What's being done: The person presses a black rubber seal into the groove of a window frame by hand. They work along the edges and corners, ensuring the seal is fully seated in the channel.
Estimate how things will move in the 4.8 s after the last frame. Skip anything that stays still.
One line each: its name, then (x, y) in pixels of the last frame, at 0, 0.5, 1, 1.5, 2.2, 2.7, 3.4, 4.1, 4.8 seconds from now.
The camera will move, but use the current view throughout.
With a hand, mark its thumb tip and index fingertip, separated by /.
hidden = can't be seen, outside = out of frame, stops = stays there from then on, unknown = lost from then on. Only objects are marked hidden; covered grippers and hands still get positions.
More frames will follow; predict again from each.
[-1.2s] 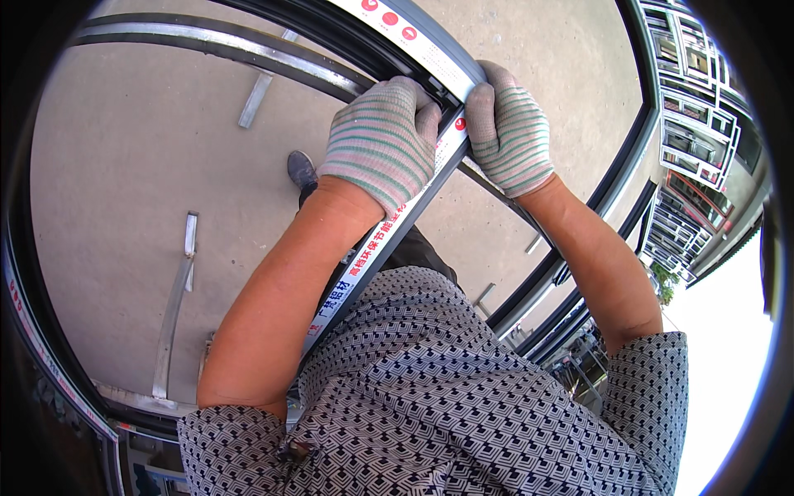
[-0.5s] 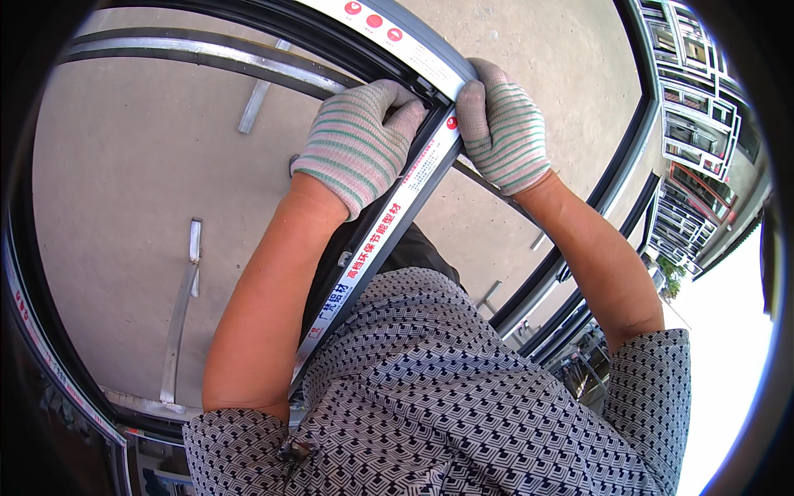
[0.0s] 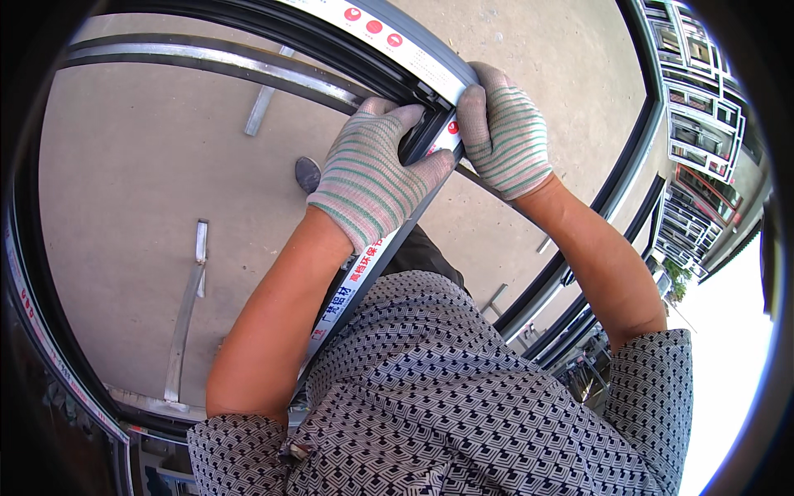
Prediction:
black rubber seal strip: (417, 139) (427, 132) (411, 151) (352, 245) (358, 220) (350, 226) stops
left hand: (443, 156)/(417, 121) (448, 148)/(420, 111) (428, 175)/(394, 140) (431, 118)/(412, 108) (412, 98)/(409, 111) (393, 86)/(407, 107) (308, 275)/(309, 260) (316, 279)/(311, 256) (320, 281)/(319, 262)

